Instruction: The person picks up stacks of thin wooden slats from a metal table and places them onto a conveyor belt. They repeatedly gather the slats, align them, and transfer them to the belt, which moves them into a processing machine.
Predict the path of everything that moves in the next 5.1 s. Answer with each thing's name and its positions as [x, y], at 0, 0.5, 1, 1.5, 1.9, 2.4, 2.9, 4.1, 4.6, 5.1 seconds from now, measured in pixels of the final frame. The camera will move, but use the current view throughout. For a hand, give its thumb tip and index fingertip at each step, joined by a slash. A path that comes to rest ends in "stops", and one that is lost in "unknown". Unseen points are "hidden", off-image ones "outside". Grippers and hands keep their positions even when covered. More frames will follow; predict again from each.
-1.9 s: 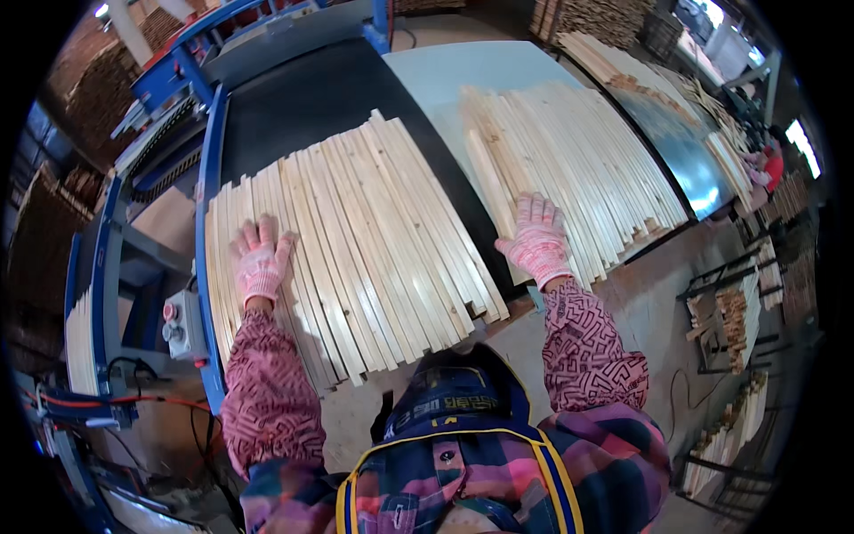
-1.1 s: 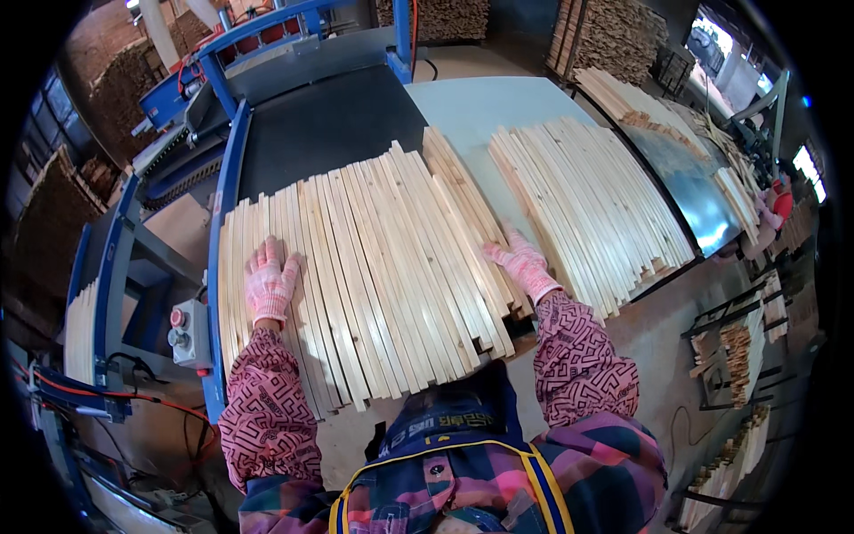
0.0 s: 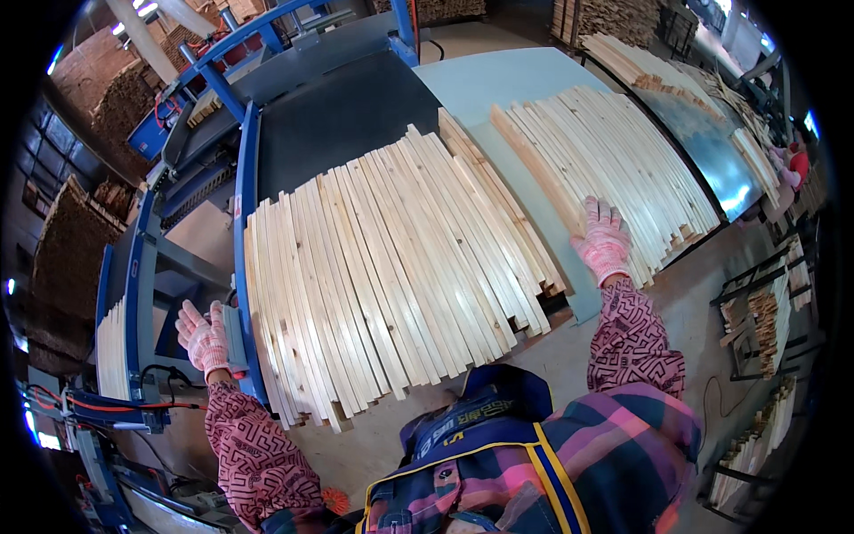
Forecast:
few wide reddish wooden slats: hidden hidden hidden [757, 169] [757, 169] [757, 169] [757, 169] [757, 155] [746, 140] [764, 155]
left hand: [215, 306]/[184, 302] [225, 310]/[194, 302] [588, 355]/[594, 321] [724, 339]/[728, 328] [744, 317]/[740, 312] [747, 272]/[740, 269] [757, 227]/[752, 224] [761, 183]/[754, 182] [765, 186]/[759, 179] [771, 173]/[777, 172]
right hand: [580, 240]/[594, 199] [577, 234]/[592, 192] [650, 314]/[656, 290] [673, 316]/[678, 307] [701, 332]/[698, 332] [726, 344]/[722, 348] [757, 237]/[753, 240] [761, 160]/[758, 164] [752, 160]/[750, 151] [776, 163]/[771, 163]

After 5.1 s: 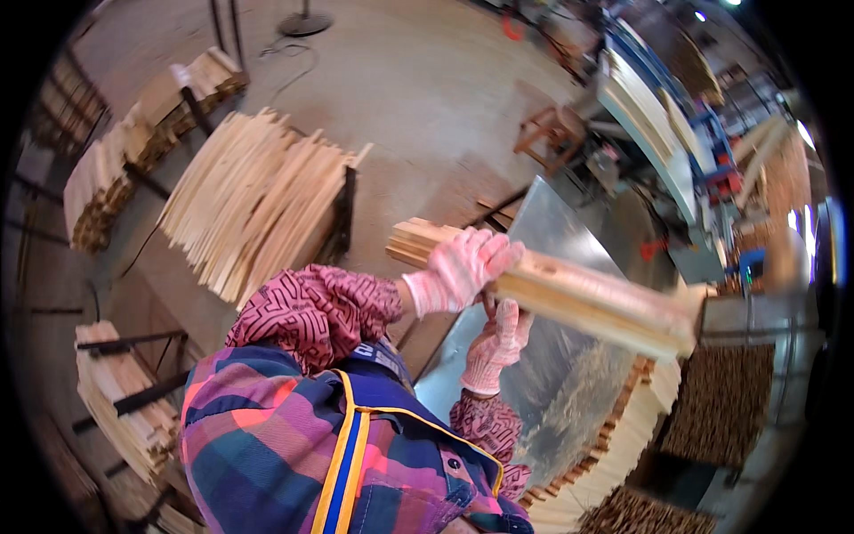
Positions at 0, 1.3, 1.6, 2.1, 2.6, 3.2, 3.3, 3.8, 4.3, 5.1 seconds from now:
bundle of pale wooden slats: [525, 502] [525, 502] [525, 502] [525, 502] [525, 502] [578, 499] [575, 508] [559, 490] [550, 399] [534, 394]
left hand: [482, 294]/[508, 256] [251, 217]/[248, 214] [418, 186]/[422, 165] [556, 385]/[584, 374] [572, 462]/[580, 457] [582, 482]/[588, 474] [588, 488]/[589, 482] [561, 475]/[572, 460] [563, 353]/[566, 359] [539, 371]/[560, 363]
right hand: [506, 310]/[519, 291] [443, 333]/[454, 331] [483, 368]/[484, 369] [486, 490]/[481, 492] [533, 528]/[524, 532] [566, 523]/[547, 527] outside [558, 520]/[548, 514] [545, 390]/[516, 410] [534, 408]/[503, 408]

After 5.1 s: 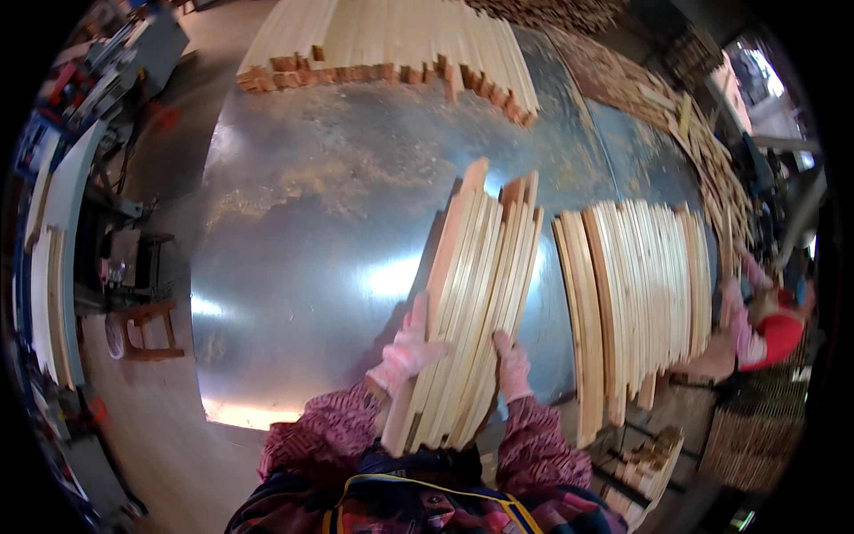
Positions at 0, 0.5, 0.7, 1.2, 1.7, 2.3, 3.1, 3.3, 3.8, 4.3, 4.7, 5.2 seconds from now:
bundle of pale wooden slats: [467, 307] [398, 103] [365, 41] [364, 49] [364, 49] hidden hidden hidden hidden hidden hidden hidden
single wooden slat: [576, 320] [576, 320] [576, 320] [576, 320] [576, 320] [576, 320] [580, 313] [583, 317] [613, 256] outside outside hidden
left hand: [447, 346]/[413, 291] [373, 124]/[340, 99] [337, 39]/[329, 48] [354, 79]/[315, 63] [349, 200]/[317, 163] [495, 340]/[481, 287] [585, 287]/[565, 271] [593, 299]/[577, 276] [622, 298]/[595, 271] outside outside outside
right hand: [497, 330]/[498, 340] [436, 118]/[448, 129] [404, 49]/[417, 55] [379, 86]/[416, 57] [429, 187]/[445, 155] [490, 376]/[496, 353] [667, 347]/[684, 333] [671, 350]/[686, 335] [620, 355]/[629, 323] [544, 440]/[525, 422] [443, 469]/[416, 455] [467, 475]/[447, 455]

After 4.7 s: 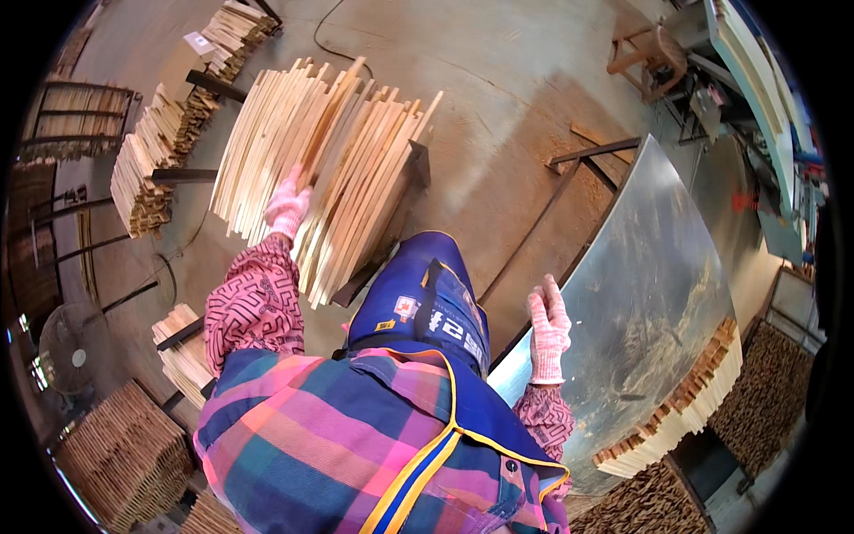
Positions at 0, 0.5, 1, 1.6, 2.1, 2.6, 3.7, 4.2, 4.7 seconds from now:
large batch of pale wooden slats: [456, 481] [456, 481] [456, 481] [451, 467] [459, 467] [482, 460] [545, 448] [591, 421] [598, 391]
left hand: [305, 184]/[293, 160] [283, 174]/[277, 173] [492, 93]/[495, 59] [481, 441]/[505, 429] [501, 424]/[528, 418] [553, 428]/[559, 421] [572, 405]/[569, 406] [550, 408]/[568, 397] [550, 338]/[546, 336]
right hand: [533, 298]/[548, 281] [490, 297]/[506, 286] [484, 355]/[492, 352] [353, 474]/[351, 462] [354, 467]/[357, 459] [417, 493]/[419, 486] [491, 527]/[503, 511] [561, 481]/[576, 462] [603, 446]/[616, 423]

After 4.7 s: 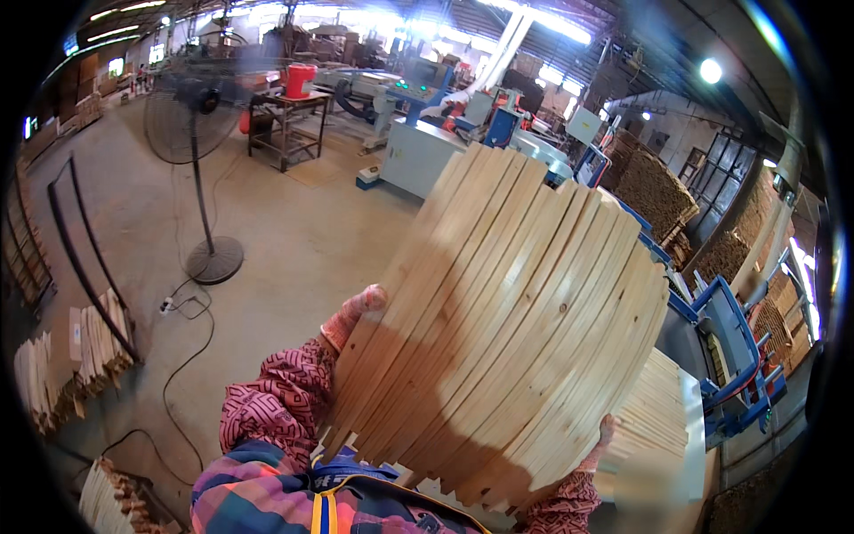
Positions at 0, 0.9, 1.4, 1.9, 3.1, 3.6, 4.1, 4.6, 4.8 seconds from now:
large batch of pale wooden slats: [494, 327] [624, 401] [645, 448] [642, 444] [621, 474] [638, 471] [636, 474] [632, 467] [630, 466]
small bunch of wooden slats: hidden outside outside outside [691, 519] [700, 489] [709, 487] [708, 477] [711, 469]
left hand: [389, 307]/[387, 315] [526, 331]/[542, 341] [632, 386]/[635, 394] [654, 396]/[670, 392] [650, 403]/[660, 393] [649, 399]/[659, 390] [650, 392]/[657, 382] [653, 393]/[657, 385] [658, 385]/[662, 378]
right hand: [616, 425]/[598, 404] [659, 496]/[648, 473] [669, 520]/[659, 519] [657, 515]/[651, 512] outside outside outside outside outside

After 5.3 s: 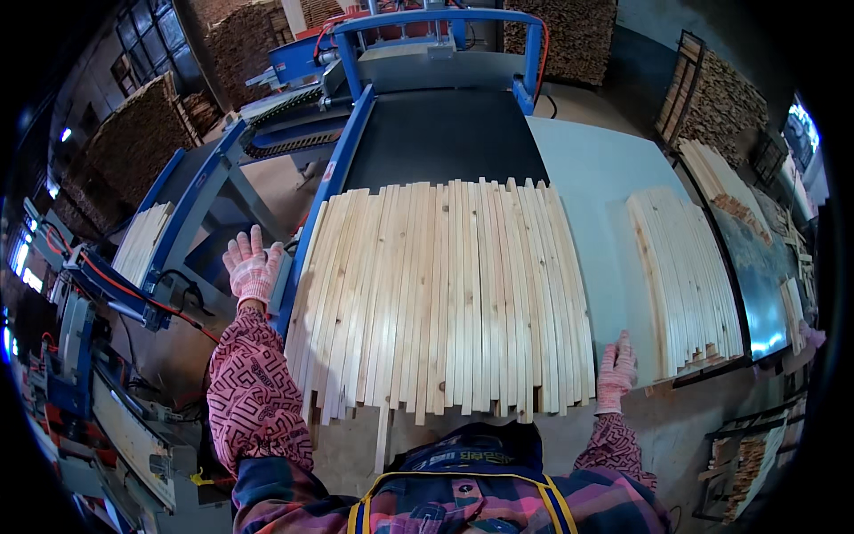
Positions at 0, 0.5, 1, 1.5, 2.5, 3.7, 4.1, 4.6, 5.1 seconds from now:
medium stack of pale wooden slats: [687, 280] [687, 280] [687, 280] [687, 280] [693, 285] [675, 306] [703, 307] [759, 325] [759, 325]
left hand: [277, 247]/[253, 229] [278, 245]/[258, 231] [277, 262]/[265, 246] [619, 377]/[621, 348] [646, 311]/[634, 280] [634, 342]/[616, 317] [613, 351]/[592, 327] [751, 377]/[760, 355] [764, 416]/[766, 410]
right hand: [610, 347]/[624, 332] [600, 351]/[617, 336] [599, 354]/[618, 342] [578, 389]/[584, 366] [734, 312]/[735, 311] [708, 301]/[697, 300] [698, 301]/[692, 301] [706, 409]/[696, 404] [743, 417]/[735, 419]

